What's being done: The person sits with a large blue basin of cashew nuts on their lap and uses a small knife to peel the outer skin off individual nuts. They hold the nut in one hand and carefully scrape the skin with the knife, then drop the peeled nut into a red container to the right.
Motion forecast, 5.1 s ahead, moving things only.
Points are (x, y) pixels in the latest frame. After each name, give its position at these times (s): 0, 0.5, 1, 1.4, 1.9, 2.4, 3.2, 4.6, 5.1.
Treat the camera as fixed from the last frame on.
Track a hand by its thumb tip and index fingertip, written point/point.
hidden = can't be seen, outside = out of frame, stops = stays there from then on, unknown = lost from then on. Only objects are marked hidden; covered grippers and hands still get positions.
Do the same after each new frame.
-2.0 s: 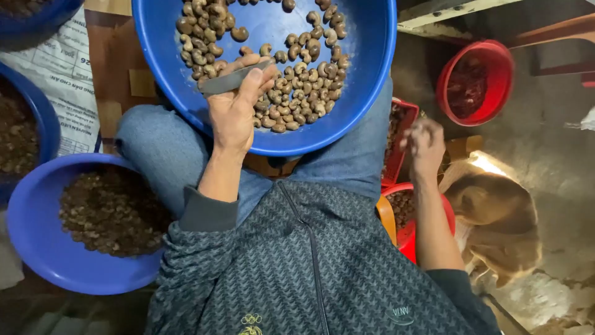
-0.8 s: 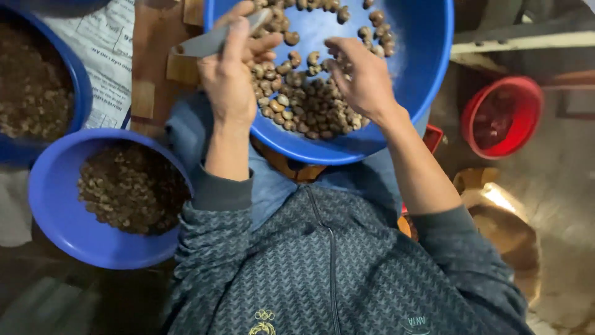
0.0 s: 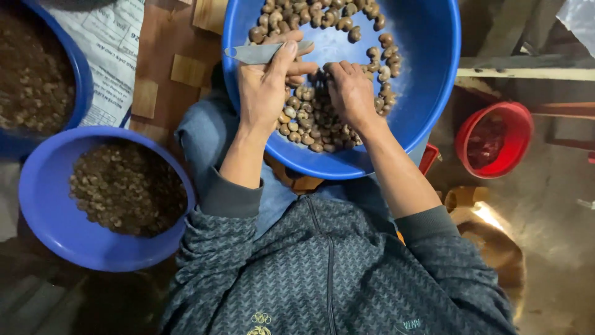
small gray knife: (268, 53) (329, 95) (334, 107) (332, 104) (331, 105) (332, 106) (330, 109) (325, 96) (303, 79)
brown cashew nut: hidden (356, 89) (357, 107) (359, 107) (359, 108) (355, 110) (353, 112) (377, 105) hidden
left hand: (291, 50)/(299, 35) (349, 93)/(359, 84) (354, 107)/(363, 102) (352, 104)/(362, 98) (354, 105)/(363, 99) (354, 104)/(363, 99) (357, 110)/(362, 104) (348, 94)/(357, 88) (323, 74)/(329, 67)
right hand: (332, 85)/(329, 69) (357, 99)/(364, 77) (354, 114)/(361, 91) (357, 115)/(360, 92) (362, 114)/(360, 91) (351, 116)/(357, 92) (347, 119)/(352, 98) (386, 105)/(381, 100) (424, 201)/(420, 203)

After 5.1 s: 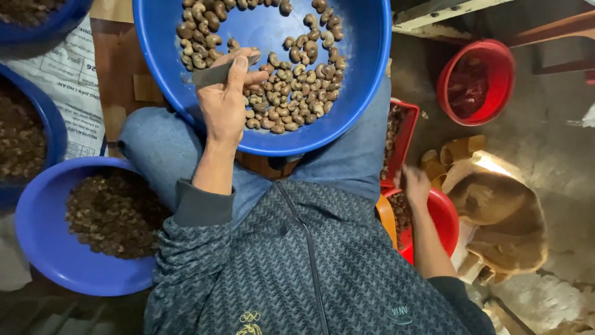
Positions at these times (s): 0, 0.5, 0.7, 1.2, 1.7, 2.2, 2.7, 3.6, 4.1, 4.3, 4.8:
small gray knife: (226, 71) (206, 71) (191, 72) (187, 73) (216, 78) (253, 88) (257, 87) (251, 89) (251, 86) (250, 87) (258, 88)
brown cashew nut: hidden hidden hidden hidden (269, 70) (293, 82) (295, 82) (289, 80) (290, 81) stops
left hand: (243, 61)/(251, 52) (224, 58)/(225, 42) (205, 58)/(207, 41) (203, 58)/(212, 47) (228, 66)/(240, 56) (276, 84)/(284, 76) (284, 82)/(287, 77) (280, 85)/(285, 77) (273, 80)/(279, 72) (275, 80)/(281, 72) (286, 84)/(290, 77)
right hand: (406, 167)/(404, 169) (425, 177)/(428, 178) (408, 113)/(417, 99) (252, 79)/(263, 71) (270, 78)/(272, 60) (297, 91)/(296, 70) (295, 91)/(296, 66) (290, 87)/(290, 63) (292, 92)/(290, 64) (288, 93)/(289, 66) (286, 94)/(290, 68)

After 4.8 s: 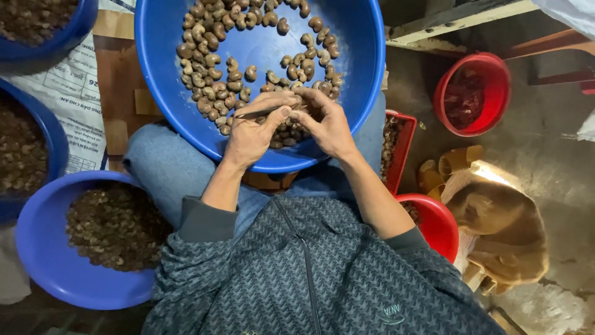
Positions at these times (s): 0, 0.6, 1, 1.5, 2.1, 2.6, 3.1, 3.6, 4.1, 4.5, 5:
small gray knife: (265, 112) (266, 114) (262, 114) (263, 115) (242, 105) (232, 99) (177, 99) (157, 99) (180, 98) (247, 112) (253, 111)
brown cashew nut: (297, 105) (300, 104) (301, 103) (299, 106) (330, 108) hidden hidden hidden hidden hidden hidden
left hand: (292, 107)/(296, 101) (291, 109)/(294, 101) (286, 106)/(291, 98) (291, 110)/(297, 101) (268, 96)/(271, 90) (251, 92)/(253, 83) (190, 82)/(196, 63) (171, 83)/(177, 66) (197, 82)/(204, 69) (275, 105)/(282, 96) (278, 107)/(285, 100)
right hand: (291, 114)/(294, 89) (296, 113)/(302, 91) (299, 112)/(308, 91) (295, 115)/(298, 91) (324, 115)/(336, 96) (402, 210)/(400, 212) (413, 160)/(425, 149) (231, 92)/(211, 88) (232, 89)/(237, 79) (287, 111)/(285, 88) (287, 114)/(290, 89)

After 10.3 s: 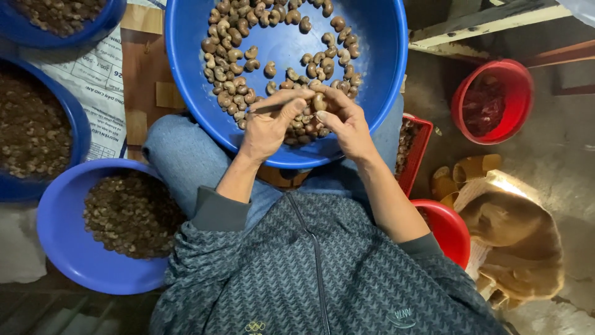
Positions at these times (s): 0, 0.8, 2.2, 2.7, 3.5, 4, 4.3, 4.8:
small gray knife: (278, 108) (239, 91) (197, 88) (258, 100) (265, 106) (264, 107) (264, 106) (260, 104)
left hand: (305, 103)/(310, 94) (254, 81)/(260, 73) (205, 77)/(218, 57) (274, 94)/(287, 84) (285, 100)/(297, 92) (286, 102)/(297, 93) (285, 101)/(296, 93) (279, 98)/(289, 88)
right hand: (319, 112)/(317, 85) (415, 228)/(419, 222) (280, 87)/(282, 74) (298, 100)/(297, 85) (304, 102)/(305, 87) stops

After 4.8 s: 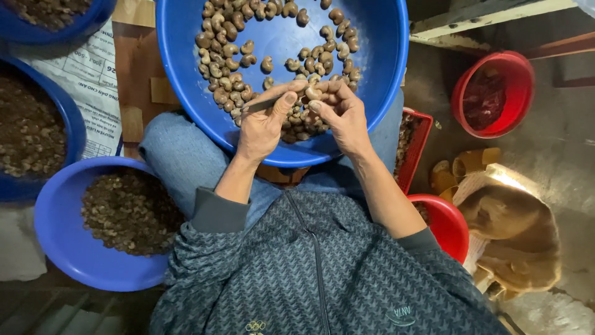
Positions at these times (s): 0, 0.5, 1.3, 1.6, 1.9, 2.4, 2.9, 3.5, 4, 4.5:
small gray knife: (271, 101) (276, 106) (275, 107) (276, 109) (259, 95) (247, 89) (241, 85) (211, 86) (227, 86) (276, 103)
brown cashew nut: (313, 93) (311, 95) (317, 90) (319, 92) (348, 101) hidden hidden hidden hidden hidden
brown cashew nut: hidden hidden hidden hidden hidden hidden hidden hidden (272, 64) (313, 89)
left hand: (291, 95)/(301, 85) (301, 97)/(308, 85) (300, 98)/(311, 89) (309, 99)/(318, 89) (278, 82)/(288, 75) (262, 78)/(271, 72) (247, 74)/(258, 63) (228, 78)/(232, 64) (242, 80)/(245, 68) (301, 101)/(308, 91)
right hand: (315, 102)/(317, 87) (307, 104)/(307, 87) (314, 101)/(314, 91) (316, 100)/(313, 90) (346, 96)/(344, 86) (407, 200)/(413, 204) (429, 163)/(450, 153) (269, 75)/(266, 50) (275, 62)/(269, 55) (320, 96)/(316, 77)

